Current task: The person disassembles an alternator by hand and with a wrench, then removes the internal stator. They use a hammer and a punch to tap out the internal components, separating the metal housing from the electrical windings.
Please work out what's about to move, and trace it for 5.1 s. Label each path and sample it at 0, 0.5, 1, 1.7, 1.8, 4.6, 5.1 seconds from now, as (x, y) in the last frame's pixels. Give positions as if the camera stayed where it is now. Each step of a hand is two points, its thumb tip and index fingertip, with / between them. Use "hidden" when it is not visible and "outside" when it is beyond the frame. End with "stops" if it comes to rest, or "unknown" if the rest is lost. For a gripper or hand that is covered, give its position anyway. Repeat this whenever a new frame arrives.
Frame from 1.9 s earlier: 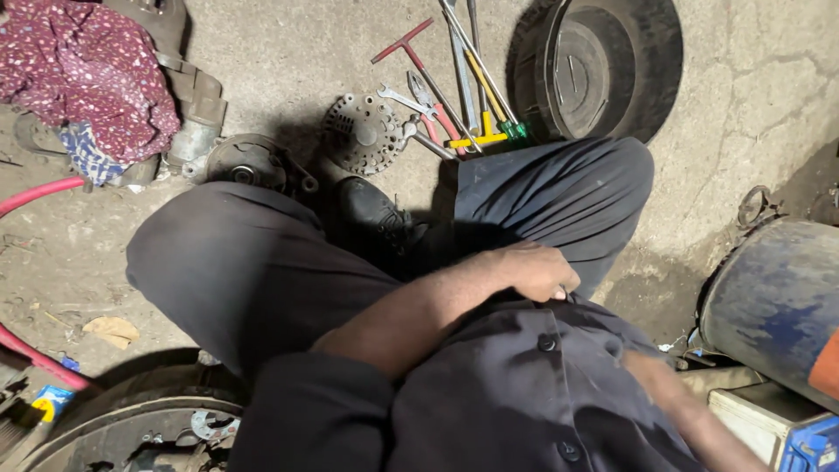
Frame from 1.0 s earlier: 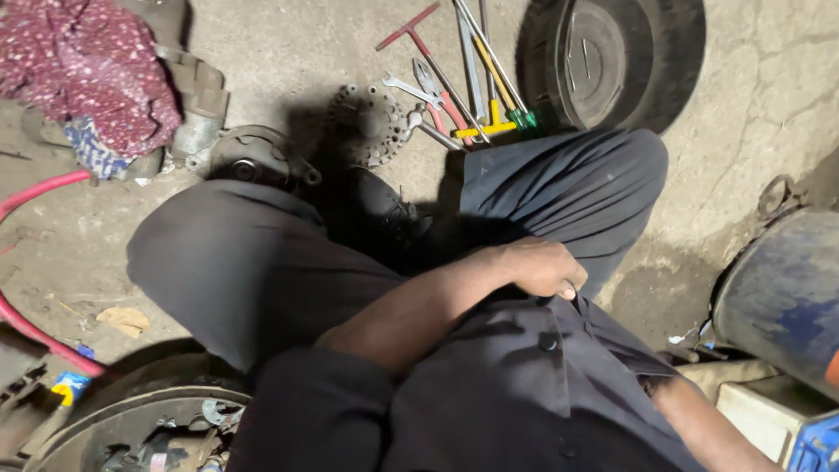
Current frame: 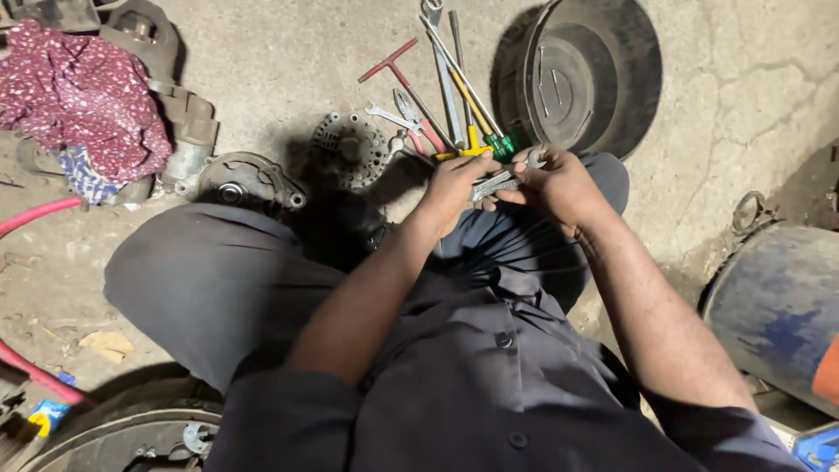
bunch of small spanners: (503, 178) (482, 135) hidden hidden hidden hidden hidden
left hand: (486, 153)/(502, 170) (457, 159)/(462, 175) (578, 324)/(547, 294) (585, 362)/(576, 346) (592, 357)/(581, 343) (566, 282)/(568, 273) (566, 285)/(564, 276)
right hand: (520, 164)/(517, 163) (513, 133)/(503, 131) (609, 223)/(598, 218) (604, 371)/(594, 351) (606, 390)/(597, 362) unknown

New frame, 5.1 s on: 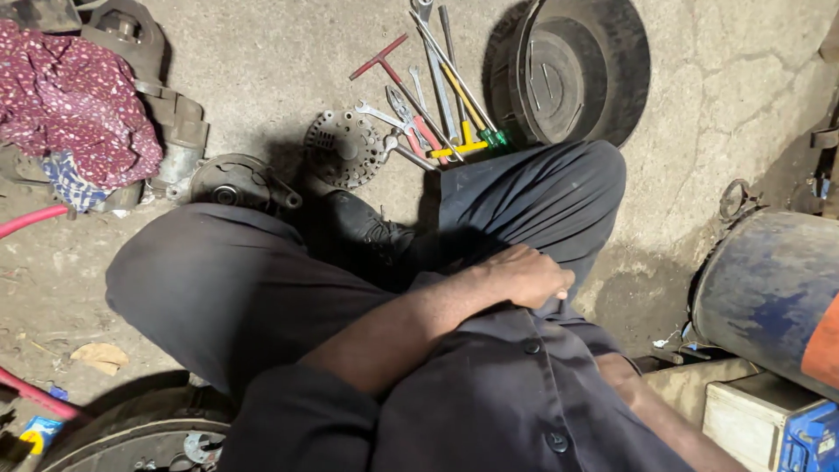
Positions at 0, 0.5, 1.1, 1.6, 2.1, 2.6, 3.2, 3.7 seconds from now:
left hand: (558, 295)/(555, 286) (555, 302)/(551, 294) (547, 285)/(549, 276) (535, 277)/(534, 269) (528, 265)/(526, 260) (466, 148)/(502, 173) (416, 131)/(429, 138) (354, 112)/(359, 121)

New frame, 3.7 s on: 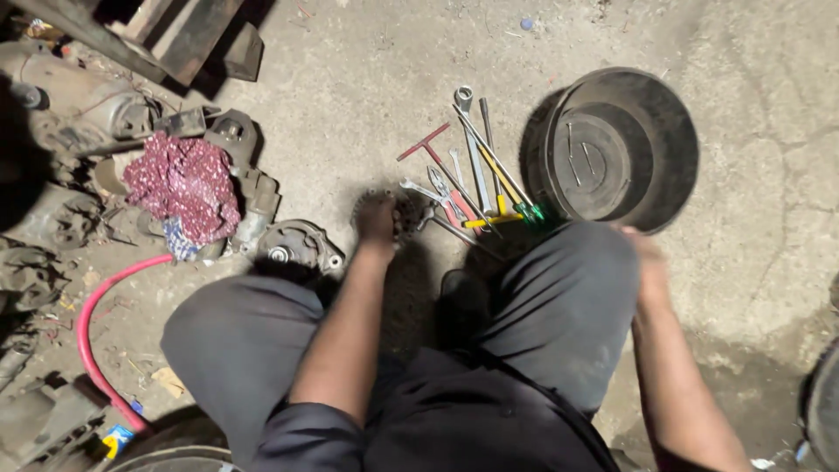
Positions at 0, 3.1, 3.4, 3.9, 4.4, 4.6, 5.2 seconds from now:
yellow T-handle socket wrench: (502, 210) (502, 210) (502, 210) (502, 210) (502, 210) (502, 210) (475, 197)
perforated round alternator housing: (393, 216) (393, 216) (393, 216) (368, 185) stops
alternator half with rotor shaft: (294, 250) (294, 250) (294, 250) (294, 250) (294, 250) (294, 250) (272, 227)
left hand: (394, 196)/(397, 203) outside (337, 142)/(326, 135) (350, 184)/(344, 177) (416, 202)/(415, 197) (413, 211)/(414, 198) (330, 202)/(322, 184)
right hand: (644, 227)/(632, 223) (622, 182)/(611, 184) (612, 180)/(602, 182) (605, 165)/(603, 158) (535, 192)/(542, 185) (494, 193)/(491, 191) (465, 209)/(469, 200)

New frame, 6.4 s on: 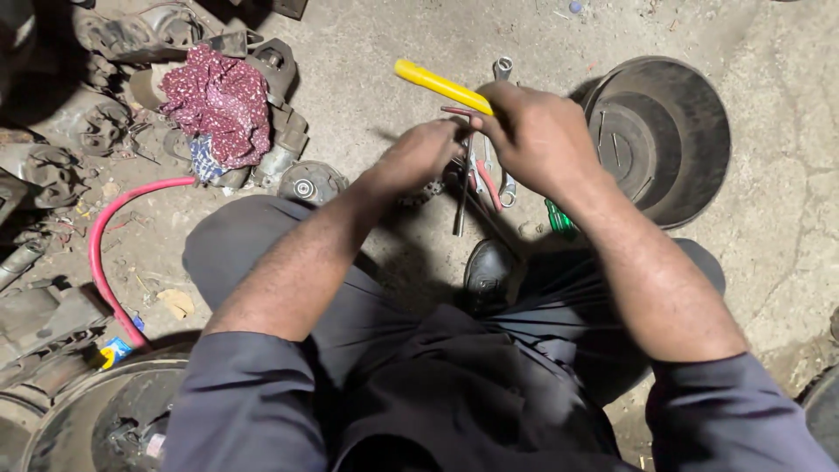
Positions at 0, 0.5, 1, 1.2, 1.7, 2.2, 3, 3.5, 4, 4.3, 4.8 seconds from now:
yellow T-handle socket wrench: (477, 102) (457, 98) (473, 79) (485, 67) (508, 50) (564, 4) (494, 61) (461, 75) (446, 81) (471, 90) (451, 62)
perforated round alternator housing: (417, 184) (417, 184) (417, 184) (417, 184) (417, 184) (424, 179) (434, 172) (421, 171) stops
left hand: (458, 148)/(466, 129) (449, 139)/(450, 140) (450, 132)/(458, 130) (442, 132)/(434, 134) (467, 131)/(474, 94) (496, 134)/(465, 119) (445, 125)/(447, 114) (438, 120)/(430, 92) (436, 123)/(422, 120) (450, 120)/(440, 89) (443, 104)/(421, 100)
right hand: (471, 120)/(481, 100) (452, 119)/(462, 101) (460, 112)/(463, 91) (462, 111)/(464, 87) (477, 141)/(458, 141) (395, 198)/(383, 157) (392, 193)/(393, 161) (407, 222)/(411, 200) (478, 185)/(474, 168) (511, 164)/(516, 135) (486, 175)/(495, 157)

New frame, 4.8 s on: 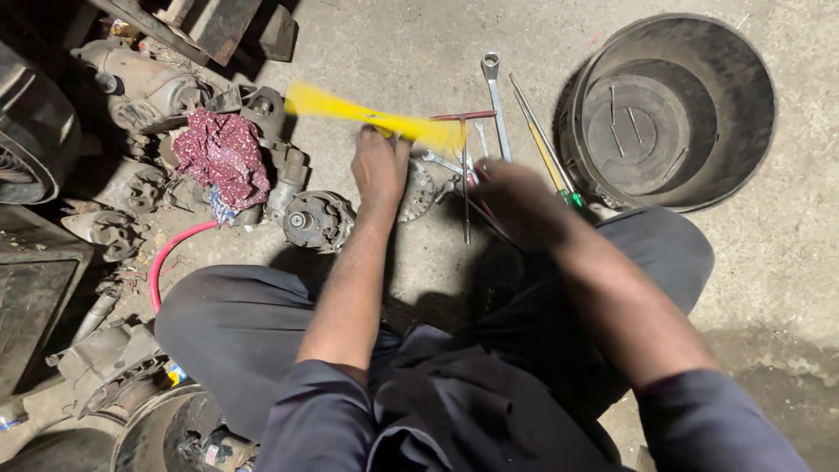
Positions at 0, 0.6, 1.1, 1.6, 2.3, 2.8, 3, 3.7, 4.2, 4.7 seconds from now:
yellow T-handle socket wrench: (376, 119) (401, 112) (394, 128) (399, 114) (397, 123) (408, 125) (402, 121) (406, 127) (397, 117) (526, 101)
small metal hammer: (498, 232) (498, 232) (524, 209) hidden hidden hidden hidden hidden hidden (511, 208)
left hand: (416, 135)/(395, 135) (416, 142)/(411, 123) (427, 144)/(418, 133) (417, 143)/(407, 122) (414, 149)/(413, 137) (421, 156)/(418, 144) (413, 148)/(407, 140) (419, 155)/(410, 147) (415, 142)/(408, 129) (415, 174)/(419, 164)
right hand: (474, 199)/(486, 175) (477, 217)/(473, 188) (480, 207)/(481, 193) (451, 160)/(446, 138) (404, 155)/(400, 126) (400, 150)/(393, 121) (397, 149)/(392, 120) (401, 152)/(393, 122) (404, 143)/(394, 125) (521, 118)/(521, 101)

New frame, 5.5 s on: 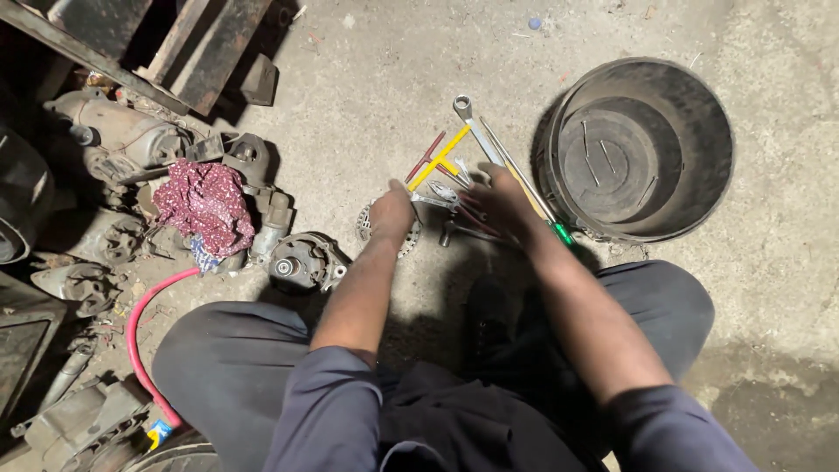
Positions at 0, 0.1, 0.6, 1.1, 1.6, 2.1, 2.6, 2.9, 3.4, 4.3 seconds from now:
perforated round alternator housing: (391, 227) (392, 228) (382, 225) (382, 225) (388, 231) (388, 233) (395, 236) (388, 236) (388, 236) (370, 228)
left hand: (400, 193)/(397, 193) (401, 195)/(398, 196) (392, 194)/(386, 204) (390, 195)/(383, 194) (389, 193)/(378, 198) (390, 197)/(383, 200) (394, 202)/(398, 205) (451, 197)/(445, 202) (355, 215)/(345, 216) (370, 248)/(364, 243)
right hand: (471, 185)/(474, 165) (473, 187)/(476, 156) (446, 308)/(434, 279) (442, 301)/(432, 270) (446, 300)/(434, 268) (449, 298)/(438, 268) (456, 269)/(452, 250) (465, 200)/(449, 212) (608, 142)/(602, 144) (493, 208)/(495, 204)

